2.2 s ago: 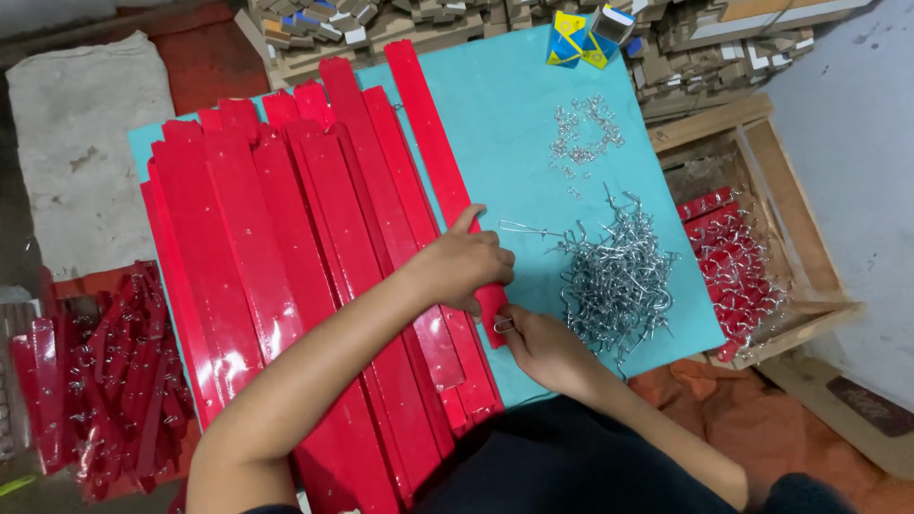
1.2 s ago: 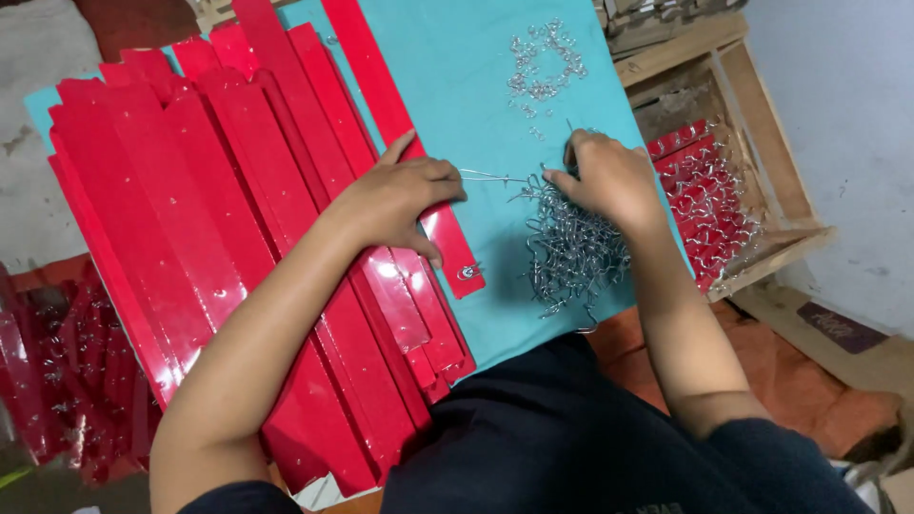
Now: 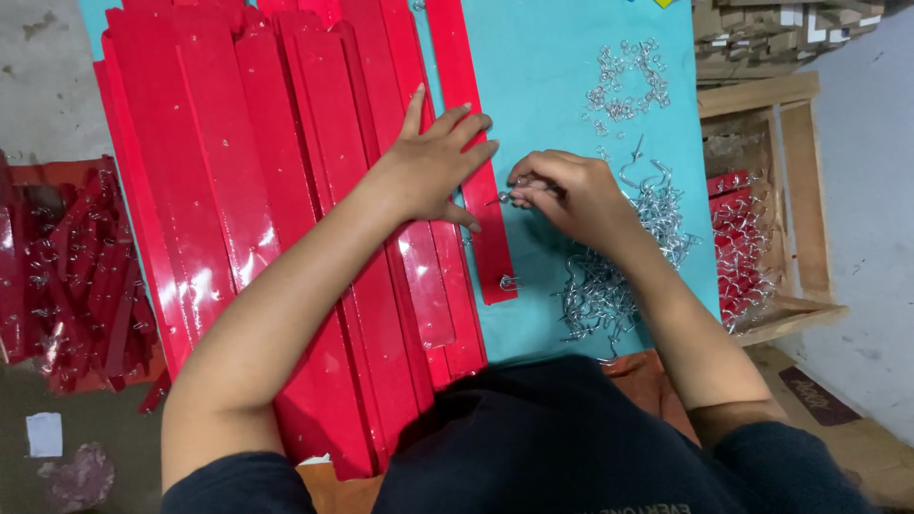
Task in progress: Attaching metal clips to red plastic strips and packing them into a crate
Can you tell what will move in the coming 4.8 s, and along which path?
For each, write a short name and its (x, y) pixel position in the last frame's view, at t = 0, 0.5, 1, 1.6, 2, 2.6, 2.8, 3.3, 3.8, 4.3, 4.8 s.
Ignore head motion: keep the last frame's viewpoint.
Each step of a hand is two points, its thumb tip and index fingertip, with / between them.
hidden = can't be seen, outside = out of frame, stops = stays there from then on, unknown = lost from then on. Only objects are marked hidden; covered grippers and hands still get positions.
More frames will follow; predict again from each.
red plastic strip: (464, 111) (462, 116) (476, 120) (486, 154) (486, 154) (486, 154) (486, 154) (486, 154) (476, 167) (486, 157) (485, 157)
metal hook clip: (508, 197) (496, 206) (487, 205) (504, 248) stops
metal hook clip: (636, 150) (636, 150) (636, 150) (636, 150) (618, 165) (619, 148) (547, 177) (507, 152) (495, 162) (503, 154) (494, 157)
left hand: (477, 234)/(494, 144) (507, 233)/(509, 123) (498, 215)/(513, 101) (491, 208)/(473, 76) (478, 244)/(469, 103) (481, 278)/(488, 158) (476, 260)/(481, 153) (473, 258)/(484, 137) (479, 257)/(499, 112) (500, 242)/(496, 139) (483, 237)/(496, 138)
right hand: (519, 191)/(515, 185) (509, 208)/(507, 210) (494, 204)/(505, 219) (502, 234)/(496, 165) (638, 185)/(622, 174) (626, 151)/(635, 147) (543, 169)/(541, 156) (507, 128)/(529, 134) (504, 149)/(511, 153) (501, 135)/(509, 148) (580, 186)/(585, 167)

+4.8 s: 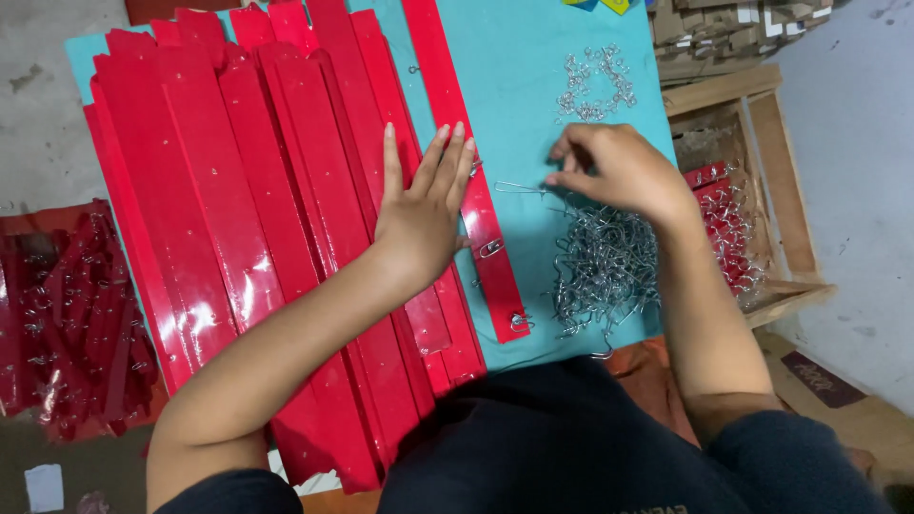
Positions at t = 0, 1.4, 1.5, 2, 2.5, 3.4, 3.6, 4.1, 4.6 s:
metal hook clip: hidden (592, 188) (596, 194) (617, 185) (645, 138) (489, 85) (460, 65) (464, 76) (460, 75)
left hand: (468, 241)/(471, 145) (557, 96)/(544, 33) (557, 99)/(547, 34) (535, 78)/(535, 57) (488, 119)/(489, 98) (428, 140)/(420, 96) (441, 153)/(440, 109) stops
right hand: (554, 184)/(558, 165) (593, 198)/(610, 195) (602, 197)/(617, 200) (622, 173)/(638, 181) (663, 124)/(681, 127) (485, 84)/(511, 62) (452, 61)/(457, 51) (460, 69)/(463, 72) (454, 69)/(459, 73)

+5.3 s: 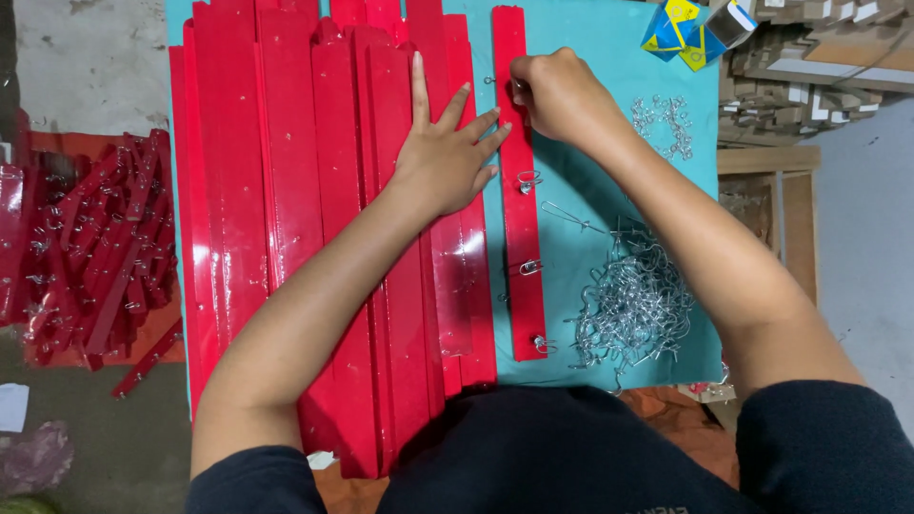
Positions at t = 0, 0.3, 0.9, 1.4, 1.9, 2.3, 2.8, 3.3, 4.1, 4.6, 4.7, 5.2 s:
metal hook clip: (516, 90) (515, 91) (507, 83) (511, 126) (520, 128) stops
metal hook clip: hidden hidden hidden hidden hidden (660, 214) (659, 162) (575, 132) (574, 150) (570, 149) (566, 145) (562, 138)
metal hook clip: hidden hidden hidden hidden hidden hidden (639, 159) (548, 128) (539, 159) (538, 155) (532, 150) (523, 145)
left hand: (504, 173)/(512, 128) (505, 172)/(511, 128) (495, 170)/(508, 129) (500, 175)/(505, 166) (499, 174)/(507, 165) (498, 173)/(507, 166) (496, 176)/(507, 165) (533, 164)/(546, 105) (549, 178)/(551, 162) (549, 170)/(551, 156) (549, 166)/(551, 152) (548, 155)/(547, 151)
right hand: (533, 94)/(524, 100) (535, 102)/(524, 103) (532, 119)/(508, 96) (517, 137)/(512, 131) (673, 225)/(689, 217) (663, 222)/(665, 210) (677, 173)/(678, 143) (601, 132)/(579, 127) (587, 151)/(581, 138) (584, 159)/(576, 150) (577, 167)/(569, 150) (572, 156)/(566, 134)

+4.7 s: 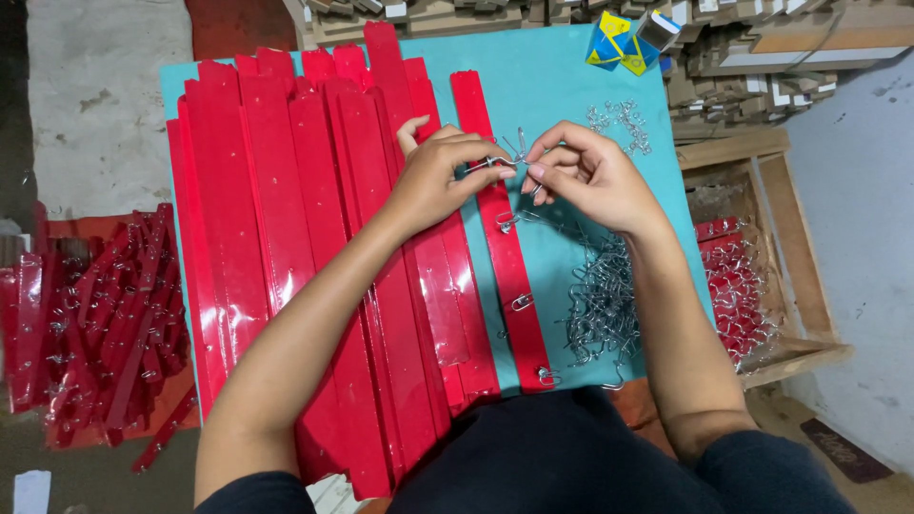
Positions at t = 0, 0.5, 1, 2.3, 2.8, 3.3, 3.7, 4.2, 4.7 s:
metal hook clip: (521, 154) (517, 149) (514, 137) (529, 158) (627, 153) (530, 85) (489, 75) (479, 76) (471, 82)
metal hook clip: (491, 163) (482, 159) (492, 159) (505, 173) (554, 185) hidden hidden hidden hidden
left hand: (508, 174)/(509, 162) (505, 165)/(505, 161) (501, 160)/(508, 150) (509, 165)/(520, 172) (549, 213)/(560, 192) (506, 238)/(514, 210) (497, 242)/(501, 220) stops
right hand: (534, 172)/(525, 158) (529, 163)/(520, 145) (525, 167)/(533, 138) (528, 186)/(520, 189) (619, 165)/(620, 157) (506, 95)/(512, 99) (475, 78)/(483, 84) (472, 77)/(486, 84) (463, 83)/(478, 90)

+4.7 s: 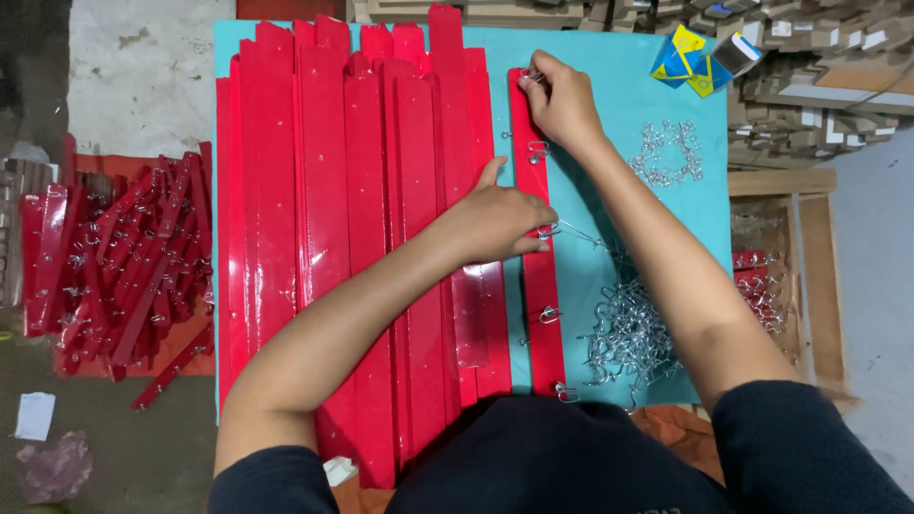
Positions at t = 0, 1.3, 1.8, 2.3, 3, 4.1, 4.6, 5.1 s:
red plastic strip: (536, 230) (542, 223) (549, 223) (542, 222) (540, 222) (547, 218) (605, 197) outside
metal hook clip: (566, 393) (569, 410) (566, 409) (568, 411) (573, 410) (577, 409) (652, 415) (820, 363)
metal hook clip: (548, 316) (555, 330) (557, 330) (554, 333) (558, 332) (561, 332) (626, 314) (894, 301)
metal hook clip: (544, 233) (556, 242) (565, 243) (558, 249) hidden (563, 244) (621, 202) outside
metal hook clip: (537, 151) (550, 151) (562, 142) hidden hidden (552, 144) (623, 91) (808, 186)
metal hook clip: (533, 77) hidden (560, 50) (544, 47) (542, 56) (546, 47) (723, 124) (849, 179)
left hand: (542, 250)/(547, 226) (573, 258)/(558, 241) (555, 155)/(517, 138) (561, 137)/(510, 155) (559, 138)/(513, 157) (559, 124)/(526, 153) (596, 110)/(587, 102) (855, 333)/(839, 304)
right hand: (524, 77)/(538, 87) (512, 15)/(548, 51) (546, 22)/(554, 49) unknown

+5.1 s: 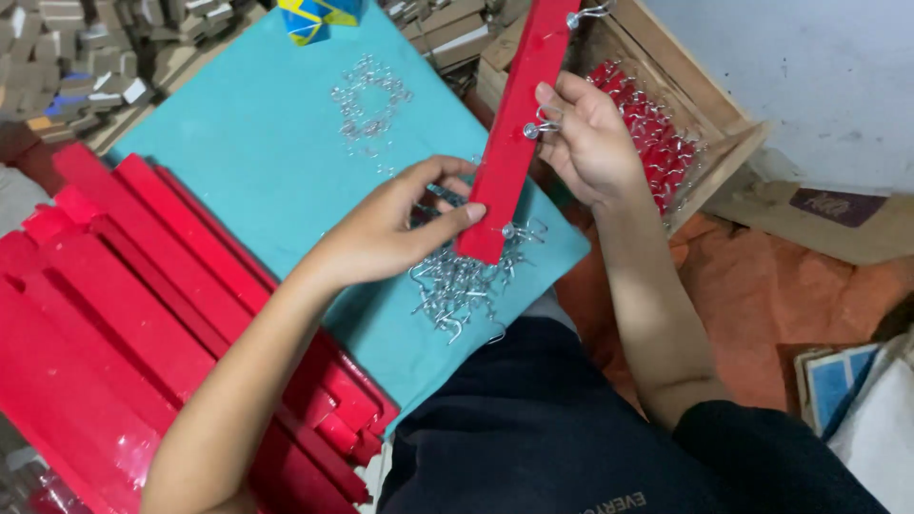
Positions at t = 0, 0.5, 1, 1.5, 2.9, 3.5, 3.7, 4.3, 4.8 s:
red plastic strip: (544, 40) (600, 43) (550, 88) (562, 90) (566, 87) (574, 87) stops
metal hook clip: (520, 231) (519, 147) (519, 116) (536, 114) (536, 117) (545, 115) (551, 109) hidden hidden
metal hook clip: (540, 128) (593, 71) (536, 105) (560, 87) (558, 89) (565, 90) (569, 86) hidden hidden
metal hook clip: (586, 16) (609, 35) (553, 80) (589, 59) (586, 57) (594, 60) (597, 57) hidden hidden
metal hook clip: (472, 50) outside (579, 52) (608, 36) (605, 35) (610, 40) (614, 38) hidden hidden
metal hook clip: outside outside (606, 21) (624, 19) (621, 17) (625, 24) (628, 24) hidden hidden
left hand: (478, 211)/(485, 176) (578, 65)/(572, 79) (516, 107)/(507, 114) (523, 107)/(513, 111) (522, 110)/(521, 112) (531, 113)/(529, 106) (530, 100)/(516, 101) (653, 69)/(635, 42) outside/(388, 503)
right hand: (539, 94)/(521, 85) (608, 39)/(602, 46) (568, 101)/(568, 96) (575, 109)/(583, 104) (559, 109)/(574, 112) (563, 111)/(578, 108) (574, 103)/(592, 85) (584, 108)/(589, 82) (429, 343)/(423, 342)

